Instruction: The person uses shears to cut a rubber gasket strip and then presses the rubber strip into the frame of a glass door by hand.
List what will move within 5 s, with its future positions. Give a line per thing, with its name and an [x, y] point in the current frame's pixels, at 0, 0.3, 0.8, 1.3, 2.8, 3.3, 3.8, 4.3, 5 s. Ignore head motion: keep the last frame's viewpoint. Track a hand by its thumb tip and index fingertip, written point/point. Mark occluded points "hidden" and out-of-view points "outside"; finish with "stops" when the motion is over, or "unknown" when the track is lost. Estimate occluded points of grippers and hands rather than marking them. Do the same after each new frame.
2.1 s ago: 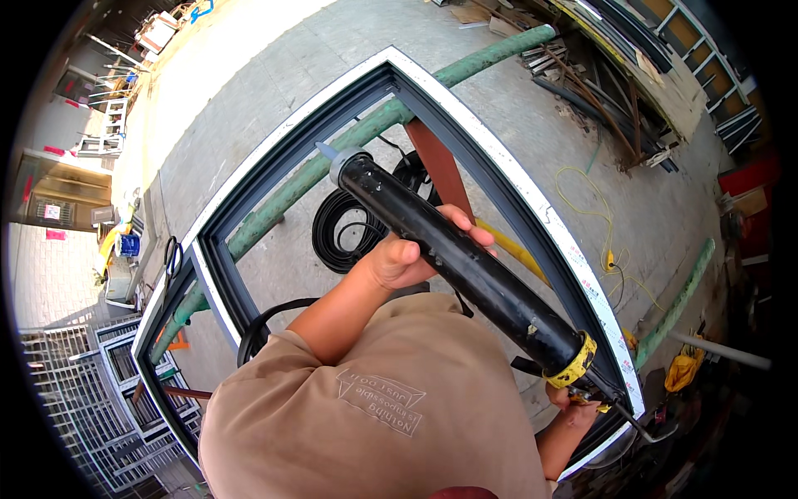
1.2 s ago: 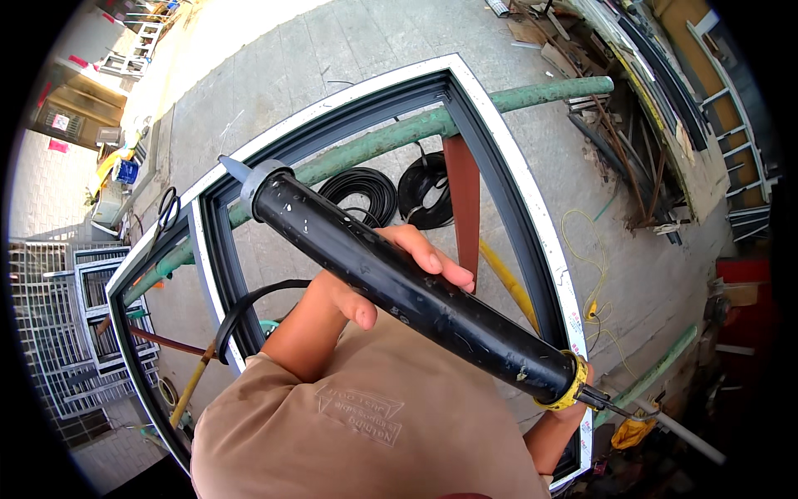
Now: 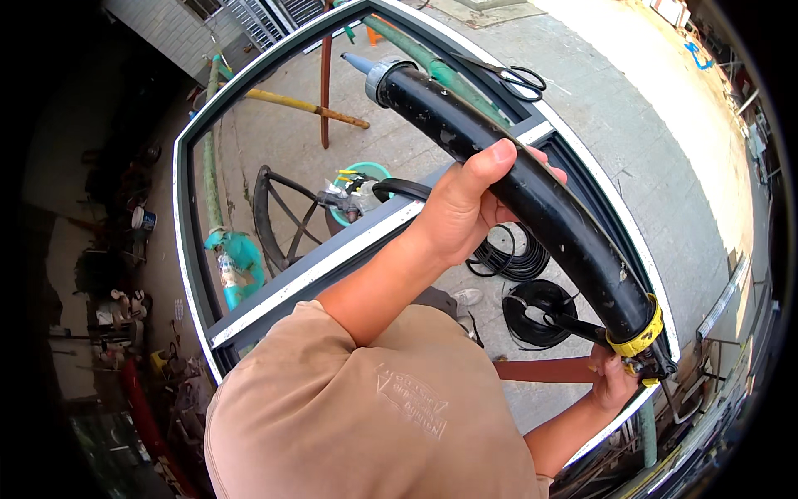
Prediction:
black and yellow caulking gun: [549, 210] [345, 206] [258, 168] [268, 203] [267, 279] [286, 281] [292, 262] [299, 260] [280, 277]
black rubber gasket strip: [399, 187] [399, 187] [399, 187] [399, 187] [399, 187] [399, 187] [399, 187] [399, 187] [417, 190]
left hand: [500, 136]/[544, 157] [311, 135]/[377, 148] [234, 191]/[256, 193] [204, 327]/[218, 317] [293, 299]/[296, 296] [286, 279]/[288, 276] [280, 266]/[286, 262] [280, 276]/[279, 273] [359, 308]/[358, 301]
right hand: [611, 358]/[620, 323] [562, 292]/[576, 259] [372, 176]/[378, 141] [353, 162]/[351, 139] [326, 286]/[329, 280] [312, 265]/[309, 252] [310, 269]/[307, 256] [305, 267]/[317, 259] [403, 174]/[399, 158]

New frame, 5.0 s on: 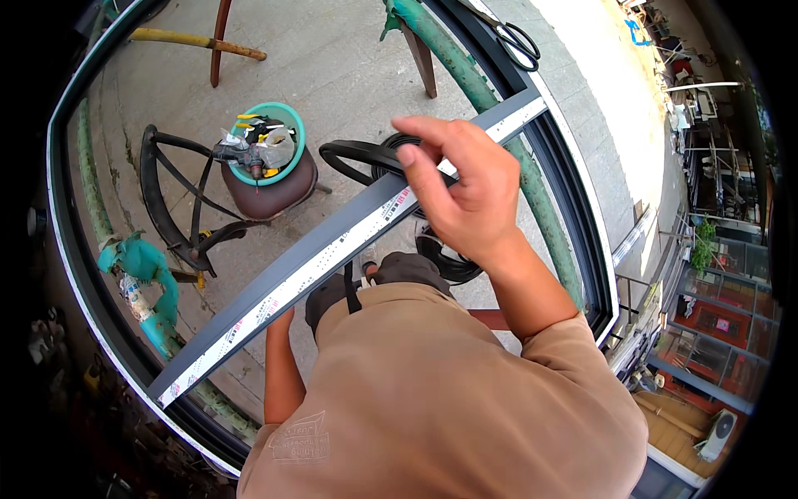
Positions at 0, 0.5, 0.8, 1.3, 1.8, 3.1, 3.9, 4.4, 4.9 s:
black rubber gasket strip: [372, 153] [380, 158] [357, 145] [338, 204] [290, 265] [231, 159] [400, 121] [384, 97] [428, 105]
left hand: [286, 282]/[282, 272] [309, 262]/[302, 248] [328, 273]/[324, 258] [350, 364]/[329, 269] [247, 436]/[201, 322] [398, 267]/[384, 240] [473, 206]/[466, 166] [437, 76]/[465, 74] [455, 84]/[473, 68]
right hand: [401, 160]/[400, 137] [410, 194]/[429, 148] [384, 174]/[387, 148] [507, 313]/[486, 236] [445, 298]/[429, 260] [370, 358]/[451, 241] [508, 165]/[477, 160] [515, 44]/[526, 32] [527, 54]/[536, 52]

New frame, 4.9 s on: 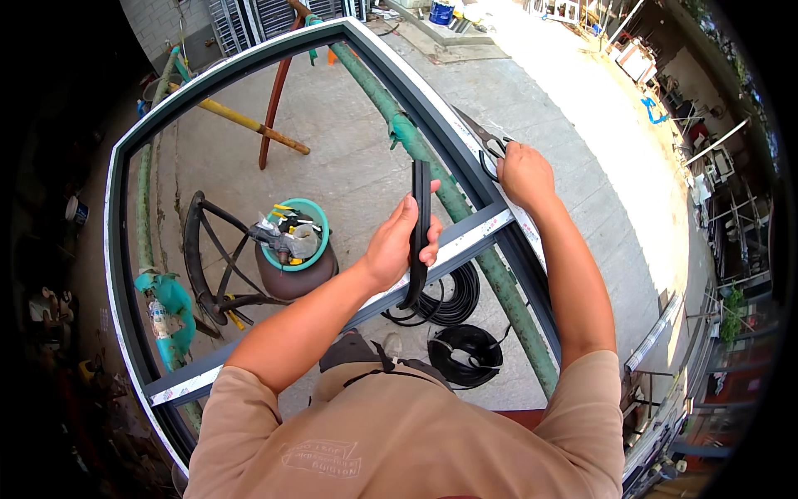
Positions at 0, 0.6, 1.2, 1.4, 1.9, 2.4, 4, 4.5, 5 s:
black rubber gasket strip: [420, 218] [436, 234] [449, 236] [449, 239] [448, 242] [444, 242] [453, 251] [452, 254] [449, 257]
large black-handled shears: [491, 145] [492, 267] [472, 261] [473, 262] [479, 263] [507, 240] [507, 271] [510, 261] [506, 274]
left hand: [416, 205]/[438, 188] [441, 232]/[447, 195] [453, 256]/[458, 205] [453, 258]/[457, 208] [451, 257]/[455, 210] [438, 232]/[465, 240] [451, 246]/[457, 269] [460, 259]/[457, 269] [462, 269]/[465, 260]
right hand: [501, 165]/[511, 161] [471, 301]/[492, 286] [445, 307]/[491, 272] [449, 310]/[495, 283] [467, 305]/[507, 290] [495, 282]/[534, 257] [510, 313]/[546, 291] [505, 307]/[545, 273] [499, 322]/[543, 290]

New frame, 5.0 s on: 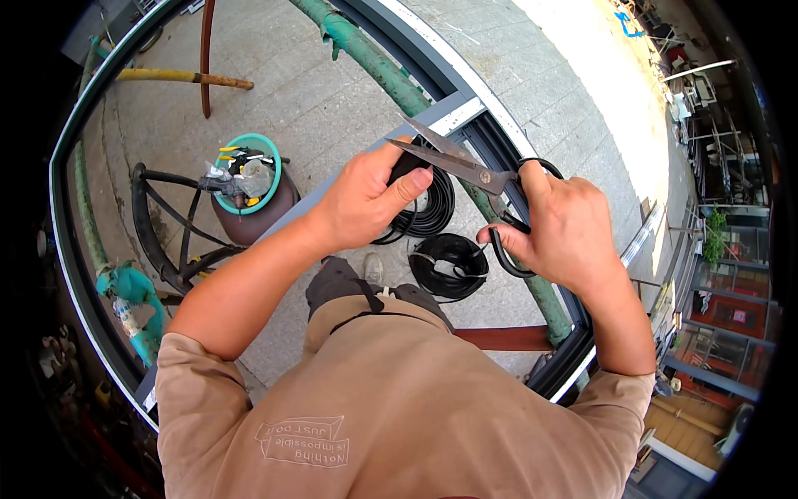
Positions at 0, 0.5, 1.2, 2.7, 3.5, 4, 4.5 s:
black rubber gasket strip: [410, 162] [409, 163] [412, 156] [416, 195] [408, 194] [416, 179] [409, 155]
large black-handled shears: [486, 177] [481, 178] [494, 145] [509, 203] [503, 202] [518, 178] [487, 212]
left hand: [429, 175]/[432, 164] [427, 174]/[429, 150] [424, 166]/[421, 171] [436, 219]/[447, 198] [429, 217]/[435, 211] [434, 206]/[428, 205] [426, 175]/[438, 144]
right hand: [484, 238]/[536, 197] [475, 250]/[534, 206] [490, 203]/[535, 168] [511, 253]/[551, 205] [511, 249]/[552, 207] [504, 240]/[546, 191] [461, 268]/[512, 235]

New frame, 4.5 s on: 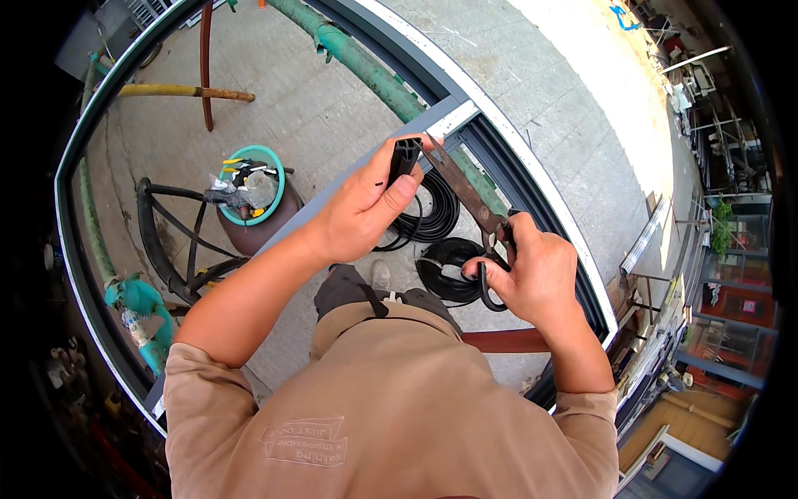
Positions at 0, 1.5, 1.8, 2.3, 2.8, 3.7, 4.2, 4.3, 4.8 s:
black rubber gasket strip: [403, 162] [397, 175] [388, 173] [386, 177] [392, 179] [397, 179] [402, 188] [401, 188] [400, 177]
large black-handled shears: [485, 215] [456, 213] [463, 214] [449, 226] [450, 227] [465, 222] [483, 227] [482, 227] [479, 214]
left hand: [419, 181]/[431, 149] [408, 192]/[408, 137] [410, 191]/[406, 143] [407, 191]/[408, 144] [410, 189]/[414, 145] [410, 191]/[417, 159] [418, 201]/[425, 178] [419, 203]/[425, 181] [411, 188]/[422, 173]
right hand: [461, 271]/[511, 237] [443, 265]/[491, 247] [439, 268]/[492, 246] [432, 278]/[488, 260] [435, 276]/[485, 266] [463, 270]/[508, 245] [483, 274]/[527, 247] [482, 275]/[528, 250] [488, 260]/[529, 242]

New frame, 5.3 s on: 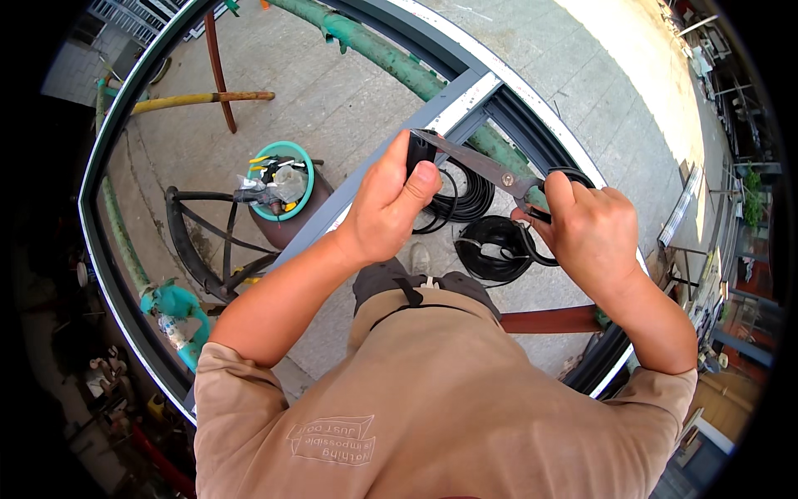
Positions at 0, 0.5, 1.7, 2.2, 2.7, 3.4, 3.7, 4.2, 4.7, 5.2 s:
black rubber gasket strip: [420, 151] [422, 150] [419, 147] [421, 146] [425, 148] [435, 163] [431, 166] [425, 171] [419, 171] [428, 166]
large black-handled shears: [509, 181] [552, 147] hidden hidden [704, 423] [522, 204] [517, 207] [517, 211] [509, 212] [545, 165]
left hand: [432, 158]/[442, 148] [429, 158]/[447, 156] [422, 152]/[444, 159] [423, 151]/[446, 158] [430, 155]/[448, 161] [449, 173]/[461, 167] [449, 177]/[460, 162] [455, 179]/[455, 172] [447, 175]/[451, 159] [451, 173]/[454, 168]
right hand: [523, 217]/[564, 211] [527, 192]/[575, 180] unknown

